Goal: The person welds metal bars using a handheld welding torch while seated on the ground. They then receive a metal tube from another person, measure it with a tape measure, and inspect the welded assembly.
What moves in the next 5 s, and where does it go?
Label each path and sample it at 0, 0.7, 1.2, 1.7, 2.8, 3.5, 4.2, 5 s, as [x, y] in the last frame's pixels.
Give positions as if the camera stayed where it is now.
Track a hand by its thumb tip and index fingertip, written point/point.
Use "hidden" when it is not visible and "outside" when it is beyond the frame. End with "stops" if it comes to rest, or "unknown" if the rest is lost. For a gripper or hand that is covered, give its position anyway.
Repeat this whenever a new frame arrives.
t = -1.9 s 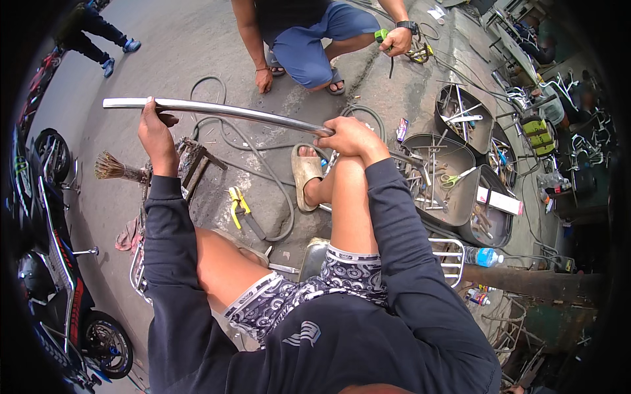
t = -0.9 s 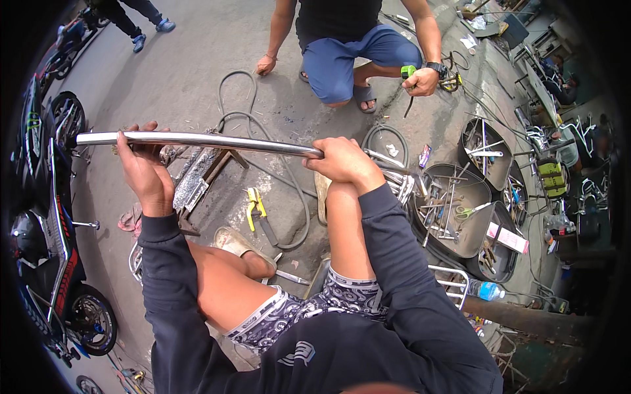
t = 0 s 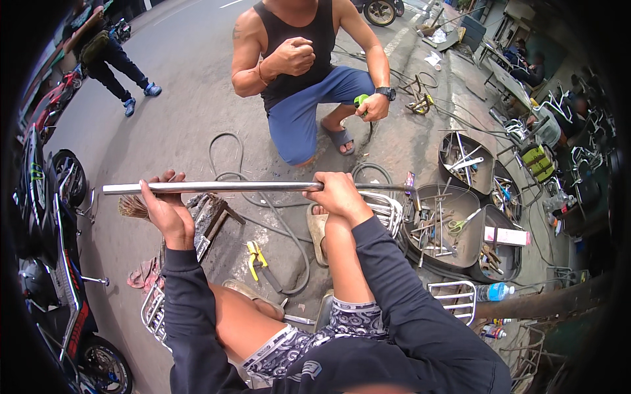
chrome metal tube with a bent end: [278, 186] [299, 178] [284, 169] [317, 165] [291, 180] [292, 178] [331, 169] [343, 158]
left hand: [141, 182]/[157, 179] [164, 162]/[176, 154] [178, 156]/[186, 143] [189, 137]/[200, 126] [150, 172]/[159, 158] [154, 169]/[163, 157] [199, 140]/[209, 131] [231, 124]/[230, 120]
right hand: [305, 194]/[319, 192] [317, 192]/[332, 187] [326, 190]/[342, 186] [330, 182]/[340, 177] [301, 189]/[316, 186] [307, 190]/[322, 188] [338, 183]/[350, 178] [344, 172]/[356, 168]

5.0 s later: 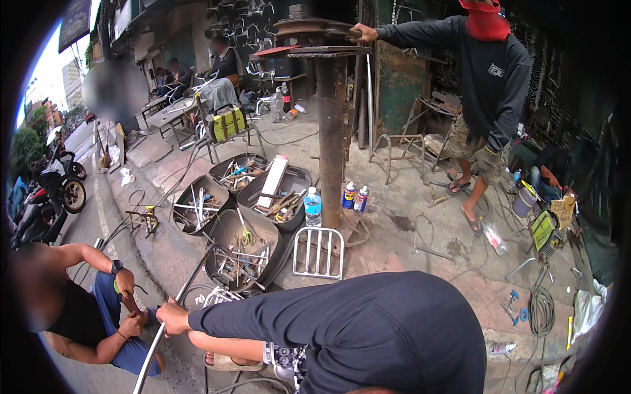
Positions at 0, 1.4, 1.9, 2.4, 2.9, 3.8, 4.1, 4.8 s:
chrome metal tube with a bent end: [162, 330] [161, 331] [160, 330] [159, 339] [159, 350] [159, 338] [158, 345] [167, 327]
left hand: outside [69, 299]/[73, 298] [85, 354]/[91, 351] outside unknown
right hand: [169, 336]/[167, 325] [165, 339]/[164, 328] [163, 339]/[162, 326] [164, 338]/[166, 326] [167, 346]/[166, 333] [167, 336]/[165, 324] [164, 345]/[160, 334] [158, 364]/[155, 354]

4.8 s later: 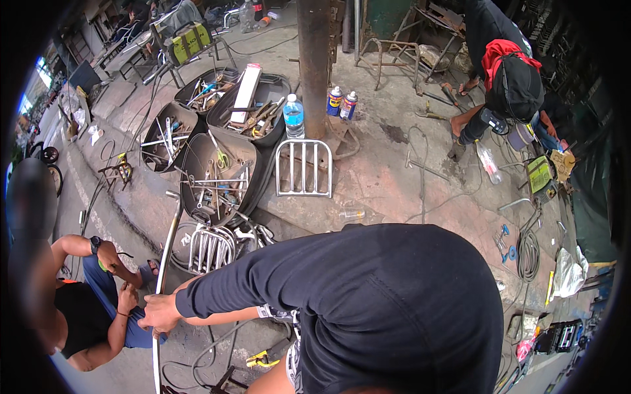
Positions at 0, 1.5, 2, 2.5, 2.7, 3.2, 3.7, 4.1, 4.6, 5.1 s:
chrome metal tube with a bent end: [159, 288] [181, 369] outside outside outside outside outside outside outside outside
left hand: [158, 389]/[156, 392] outside outside outside outside outside outside outside outside outside
right hand: [160, 339]/[155, 328] [191, 351]/[177, 348] [210, 384]/[198, 381] [191, 347]/[188, 324] [190, 343]/[187, 321] stops

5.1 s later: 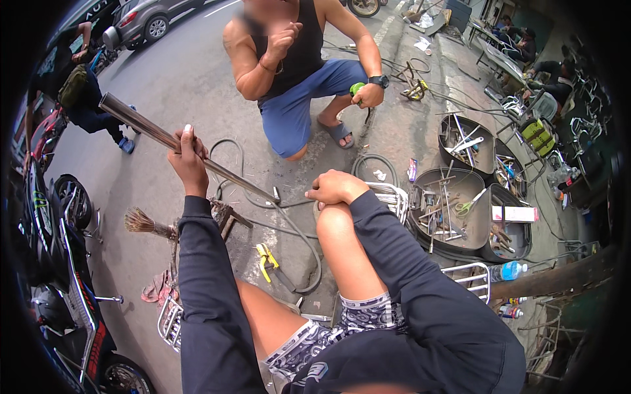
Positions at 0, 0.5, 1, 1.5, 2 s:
right hand: [311, 206]/[323, 197] [311, 202]/[325, 190] [311, 196]/[326, 184] stops

